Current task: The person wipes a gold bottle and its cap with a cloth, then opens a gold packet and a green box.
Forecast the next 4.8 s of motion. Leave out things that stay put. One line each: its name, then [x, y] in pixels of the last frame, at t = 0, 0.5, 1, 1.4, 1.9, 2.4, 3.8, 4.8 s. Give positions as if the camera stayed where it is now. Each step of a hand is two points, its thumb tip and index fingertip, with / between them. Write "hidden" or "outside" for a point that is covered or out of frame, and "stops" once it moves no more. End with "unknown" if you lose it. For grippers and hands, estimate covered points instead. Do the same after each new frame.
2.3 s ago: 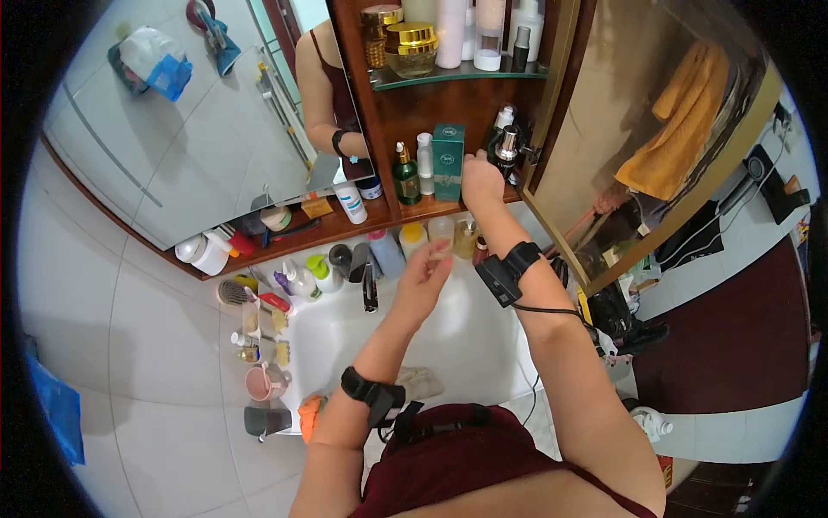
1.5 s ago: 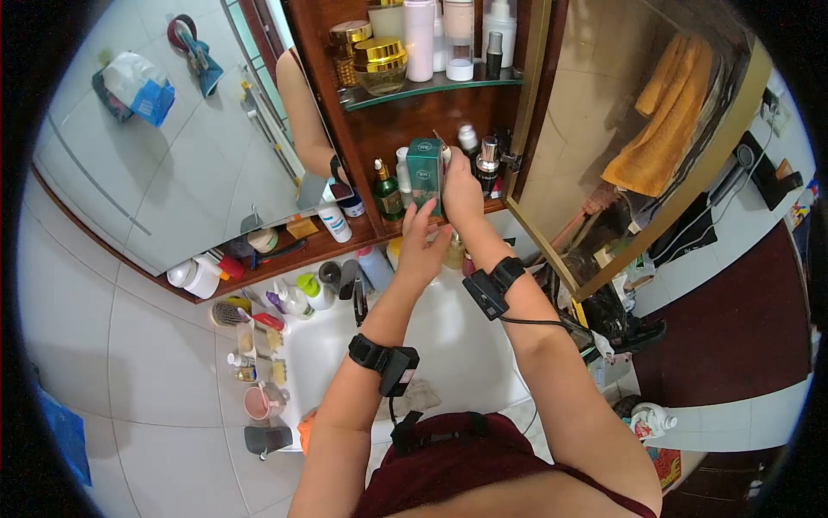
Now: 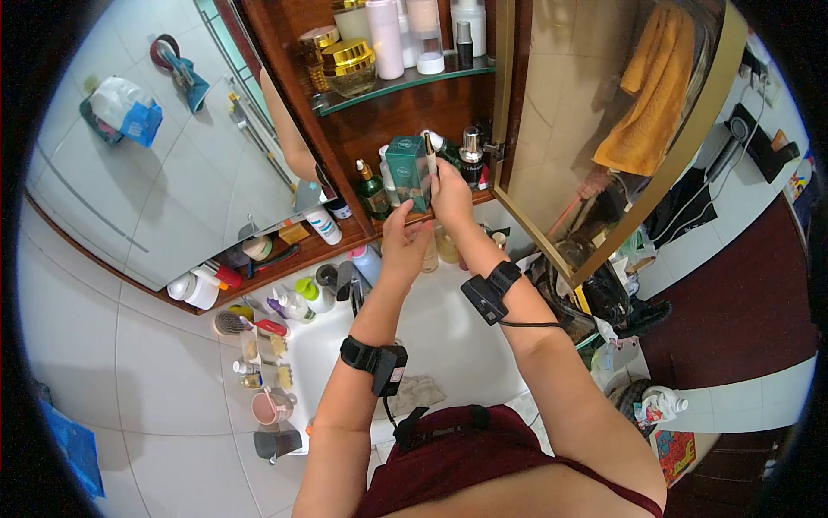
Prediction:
slim white tube with gold cap: [431, 158] [434, 154] [431, 149] [436, 142] [436, 145] [436, 167] hidden hidden
white and gold sachet: hidden hidden hidden hidden hidden [459, 166] [438, 175] [448, 225]
left hand: [426, 225]/[410, 200] [428, 225]/[416, 202] [452, 199]/[445, 170] [477, 179]/[454, 143] [463, 171]/[451, 142] [456, 187]/[448, 157] [425, 246]/[429, 240] [439, 222]/[440, 224]
right hand: [434, 175]/[436, 158] [435, 172]/[445, 150] [431, 177]/[443, 152] [439, 184]/[446, 160] [434, 182]/[441, 159] [446, 198]/[451, 179] [444, 196]/[442, 193] [462, 221]/[457, 217]

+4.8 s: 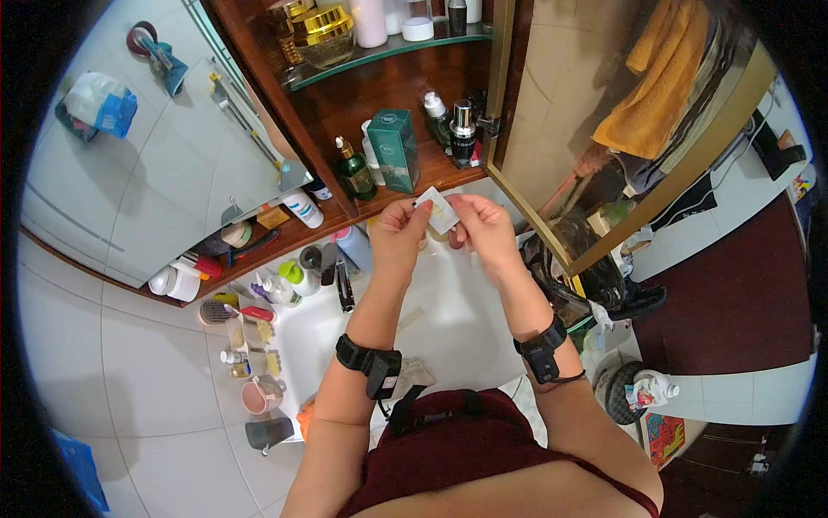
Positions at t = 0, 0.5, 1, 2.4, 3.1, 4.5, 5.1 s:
white and gold sachet: [437, 210] [436, 212] [433, 216] [418, 217] [424, 216] [531, 316] [601, 379]
black bottle with silver cap: [462, 133] [463, 133] [434, 130] [409, 114] stops
red sachet: [476, 154] [476, 154] [476, 154] hidden [455, 159] [540, 307] hidden
small white sachet: hidden hidden hidden hidden [441, 163] [523, 324] [591, 381]
left hand: [427, 204]/[428, 207] [422, 203]/[426, 206] [420, 208]/[423, 213] [416, 211]/[419, 216] [419, 211]/[422, 214] [513, 307]/[496, 298] [555, 344]/[551, 342]
right hand: [452, 203]/[448, 198] [458, 160]/[480, 147] [430, 157]/[450, 155] [461, 154]/[463, 151] [469, 175]/[462, 164] [521, 311]/[514, 303] [595, 379]/[592, 378]

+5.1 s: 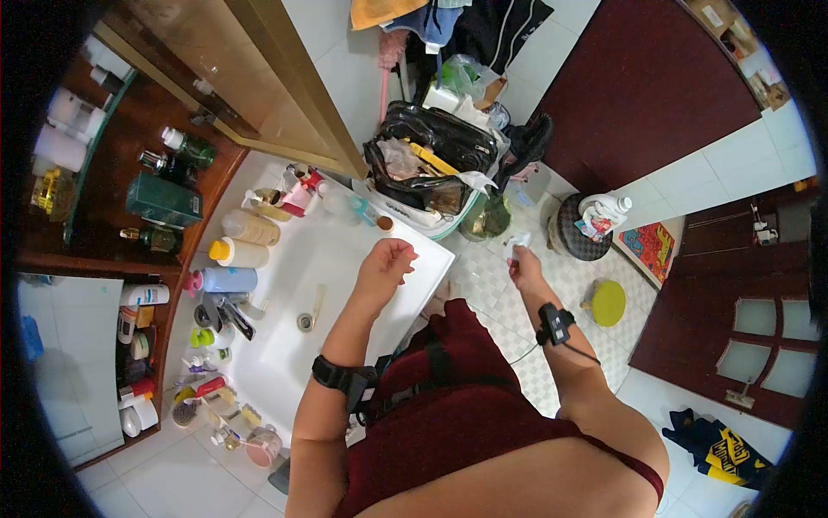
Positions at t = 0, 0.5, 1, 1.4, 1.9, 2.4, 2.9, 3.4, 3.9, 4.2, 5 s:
green box: [164, 201] [164, 201] [164, 201] [164, 201] [164, 201] [156, 195] [141, 174] [102, 205] stops
green bottle with white pump: [189, 148] [189, 148] [189, 148] [194, 141] [201, 122] [207, 114] stops
left hand: [409, 250]/[410, 249] [376, 246]/[378, 244] [258, 258]/[254, 249] [228, 296]/[229, 289] [226, 284]/[226, 277] [230, 287]/[230, 280] [230, 288]/[233, 282] [227, 281]/[228, 275] [229, 277]/[232, 272] [231, 276]/[234, 270] [233, 272]/[236, 266]
right hand: [516, 244]/[515, 244] [470, 249]/[468, 252] [256, 231]/[257, 222] [199, 178]/[188, 168] [193, 172]/[191, 148] [181, 207]/[177, 171] [179, 179]/[182, 139] [148, 202]/[144, 173] [140, 186]/[150, 169] [146, 185]/[148, 163] [158, 219]/[160, 202]

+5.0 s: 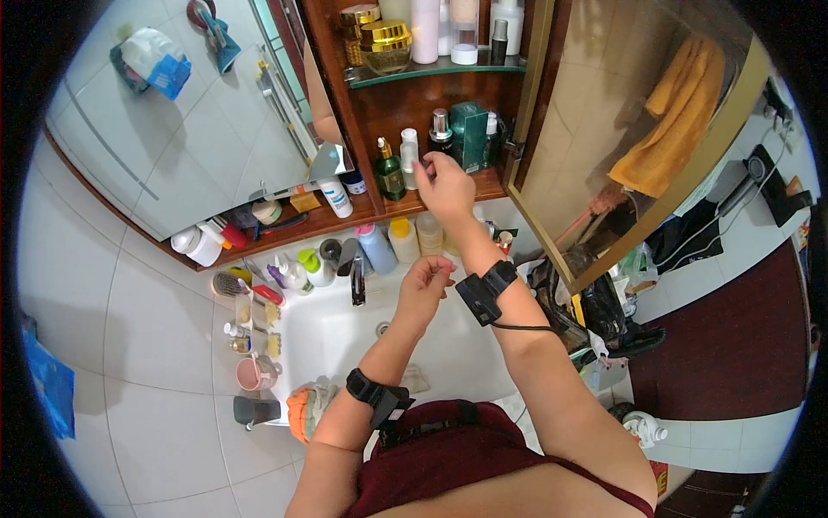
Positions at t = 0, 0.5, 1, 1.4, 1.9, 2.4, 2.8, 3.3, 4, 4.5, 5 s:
green box: [470, 136] [470, 136] [468, 132] [470, 152] [428, 299] [386, 332] [358, 347] [344, 337] [346, 373] [332, 346] [411, 365]
left hand: [447, 267]/[450, 265] [446, 267]/[449, 263] [447, 264]/[449, 262] [442, 267]/[437, 254] [468, 337]/[424, 260] [450, 363]/[411, 285] [431, 376]/[398, 298] [408, 360]/[400, 320] [378, 388]/[393, 359] [343, 353]/[372, 319] [399, 370]/[428, 333]
right hand: [420, 168]/[430, 159] [417, 180]/[428, 171] [458, 146]/[493, 125] [465, 164]/[495, 141] [460, 259]/[457, 241] [441, 283]/[442, 264] [425, 295]/[429, 277] [401, 310]/[414, 289] [421, 305]/[435, 281] [508, 330]/[514, 323] [439, 359]/[443, 354]

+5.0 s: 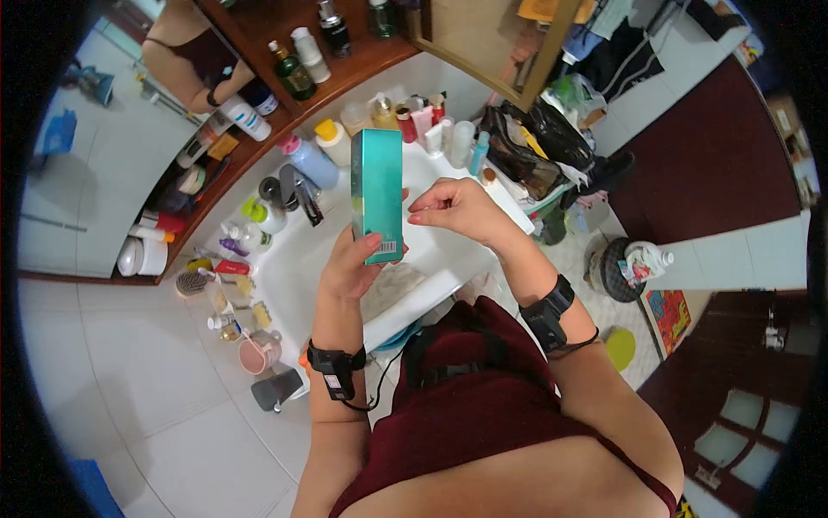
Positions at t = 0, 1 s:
green box: [378, 194] [536, 217]
left hand: [375, 235]/[391, 193] [555, 240]/[531, 222]
right hand: [416, 218]/[418, 212] [601, 198]/[608, 199]

